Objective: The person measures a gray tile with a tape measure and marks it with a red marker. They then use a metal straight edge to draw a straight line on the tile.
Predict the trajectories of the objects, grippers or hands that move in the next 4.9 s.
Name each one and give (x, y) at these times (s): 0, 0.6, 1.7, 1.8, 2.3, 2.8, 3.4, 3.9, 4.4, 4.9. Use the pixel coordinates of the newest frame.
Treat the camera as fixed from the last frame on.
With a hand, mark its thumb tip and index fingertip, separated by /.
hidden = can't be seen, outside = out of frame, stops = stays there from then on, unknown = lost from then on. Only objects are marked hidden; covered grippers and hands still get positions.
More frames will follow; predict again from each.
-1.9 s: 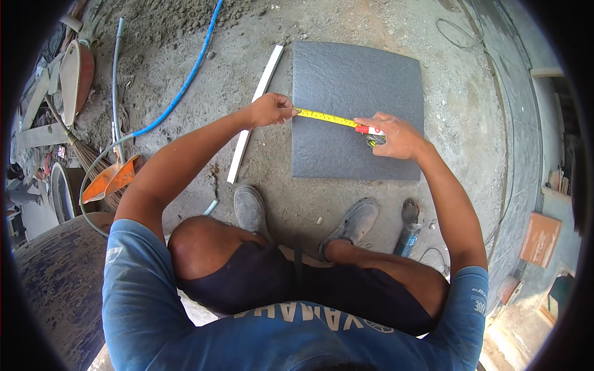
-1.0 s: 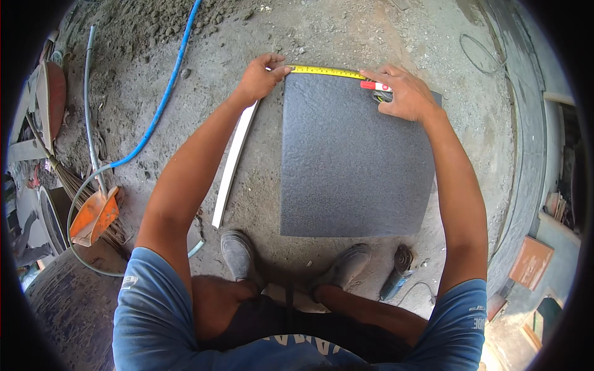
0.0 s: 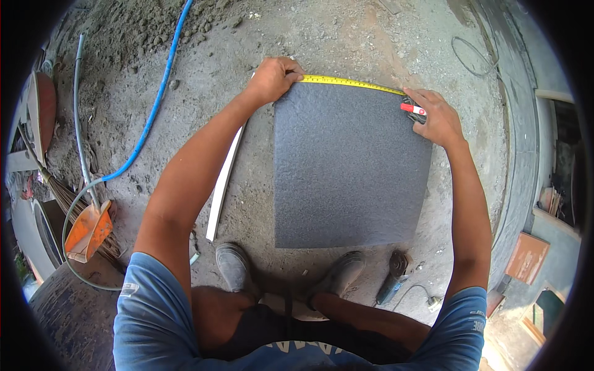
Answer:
white-barreled red marker: (417, 110) (392, 121) (399, 341) (405, 346) (424, 198) (390, 111) (359, 100) (355, 102) stops
red marker cap: (407, 108) (381, 111) hidden hidden hidden hidden hidden hidden hidden hidden
right hand: (422, 125)/(407, 89) (386, 126)/(384, 115) (354, 355)/outside (360, 366)/(353, 370) (425, 189)/(420, 154) (387, 108)/(372, 81) (334, 91)/(335, 84) stops

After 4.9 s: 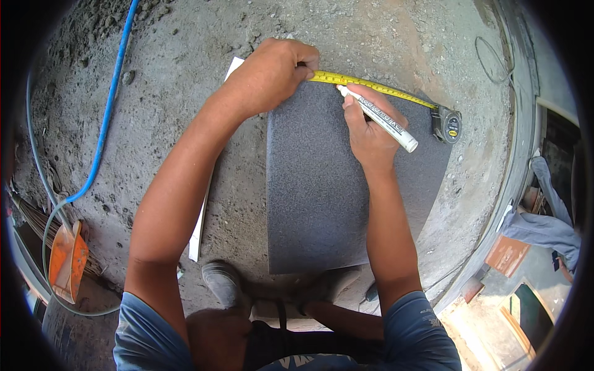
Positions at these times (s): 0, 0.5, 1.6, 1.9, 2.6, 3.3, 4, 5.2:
tape measure with yellow blade: (447, 125) (447, 125) (443, 127) (411, 199) (387, 245) (387, 248) (388, 243) (386, 239)
white-barreled red marker: (378, 117) (377, 117) (445, 133) (414, 200) (391, 244) (389, 250) (391, 247) (400, 244)
left hand: (308, 70)/(305, 69) (308, 69)/(306, 69) (299, 66)/(290, 64) (271, 192)/(266, 190) (280, 240)/(277, 238) (290, 243)/(287, 244) (300, 242)/(297, 237) (348, 242)/(358, 236)
right hand: (347, 96)/(352, 86) (346, 96)/(351, 87) (432, 128)/(448, 111) (406, 196)/(418, 181) (385, 245)/(393, 233) (382, 252)/(393, 238) (381, 247)/(395, 234) (384, 247)/(405, 231)

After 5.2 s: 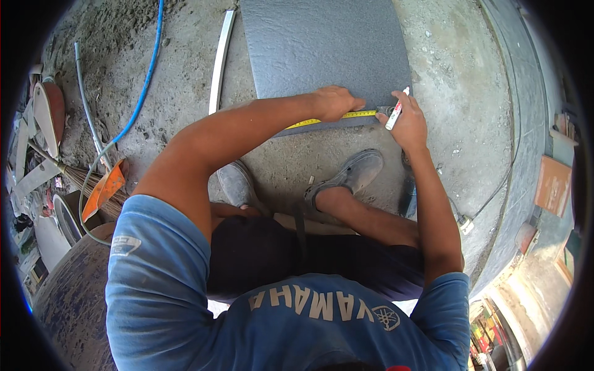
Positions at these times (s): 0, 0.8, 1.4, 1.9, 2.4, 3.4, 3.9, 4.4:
white-barreled red marker: (396, 109) (364, 174) (325, 148) (324, 148) (324, 148) (342, 156) (394, 123) (537, 99)
left hand: (343, 115)/(351, 109) (343, 117)/(365, 116) (344, 116)/(365, 118) (346, 116)/(366, 116) (346, 115)/(367, 116) (347, 116)/(369, 116) (338, 109)/(354, 98) unknown
right hand: (381, 114)/(395, 94) (347, 168)/(346, 154) (311, 139)/(310, 131) (310, 140)/(310, 131) (311, 139)/(309, 130) (321, 152)/(322, 141) (382, 127)/(391, 108) unknown

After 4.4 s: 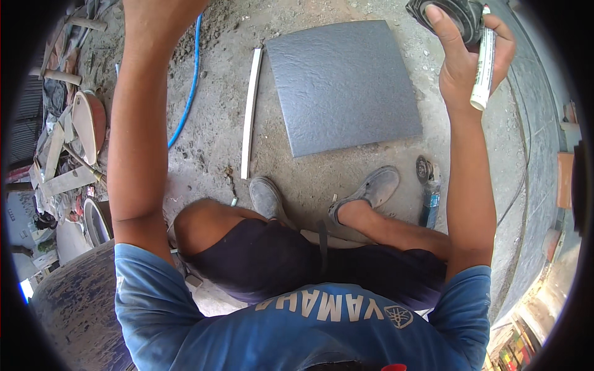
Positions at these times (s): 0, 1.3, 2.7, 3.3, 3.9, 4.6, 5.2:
tape measure with yellow blade: (452, 19) (456, 142) (461, 146) stops
white-barreled red marker: (484, 61) (460, 150) (398, 148) (426, 169) (408, 131) (465, 192) (463, 193)
red marker cap: (394, 367) (394, 367) (358, 51) (401, 76) (384, 79) (472, 180) (472, 181)
right hand: (430, 12)/(477, 14) (451, 151)/(461, 145) (354, 152)/(365, 102) (423, 149)/(384, 112) (384, 191)/(381, 129) (457, 203)/(468, 189) (464, 171)/(472, 160)

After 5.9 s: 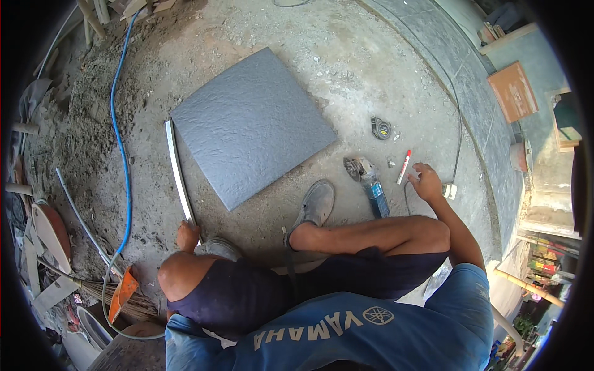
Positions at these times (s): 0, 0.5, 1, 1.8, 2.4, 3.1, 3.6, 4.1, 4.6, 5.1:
metal straight edge: (178, 179) (81, 202) (118, 125) (170, 70) (187, 48) (234, 30) (305, 34) (332, 39) (344, 37) (350, 37)
left hand: (197, 227)/(185, 225) (130, 232)/(124, 234) (150, 138)/(145, 131) (206, 125)/(208, 107) (162, 37)/(172, 26) outside outside outside outside outside
right hand: (409, 176)/(415, 168) (415, 152)/(421, 141) (230, 138)/(232, 113) (177, 106)/(185, 97) (225, 95)/(232, 75) (195, 3)/(195, 10) outside outside outside outside

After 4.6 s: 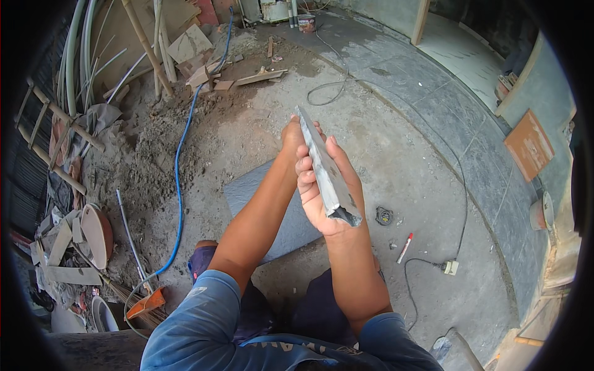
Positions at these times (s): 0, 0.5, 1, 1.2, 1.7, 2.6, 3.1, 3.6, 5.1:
metal straight edge: (322, 162) (326, 162) (325, 162) (323, 161) (331, 158) (230, 191) (290, 193) (292, 201) (296, 202)
left hand: (297, 116)/(315, 124) (295, 116)/(316, 124) (305, 119)/(311, 124) (312, 122)/(310, 124) (314, 120)/(316, 126) (282, 151)/(311, 151) (286, 185)/(279, 186) (296, 198)/(286, 194) (293, 190)/(277, 180)
right hand: (334, 142)/(313, 131) (337, 144)/(314, 130) (333, 145)/(311, 134) (331, 144)/(310, 135) (339, 148)/(313, 145) (309, 173)/(316, 151) (313, 234)/(318, 224) (305, 246)/(313, 229) (317, 252)/(325, 244)

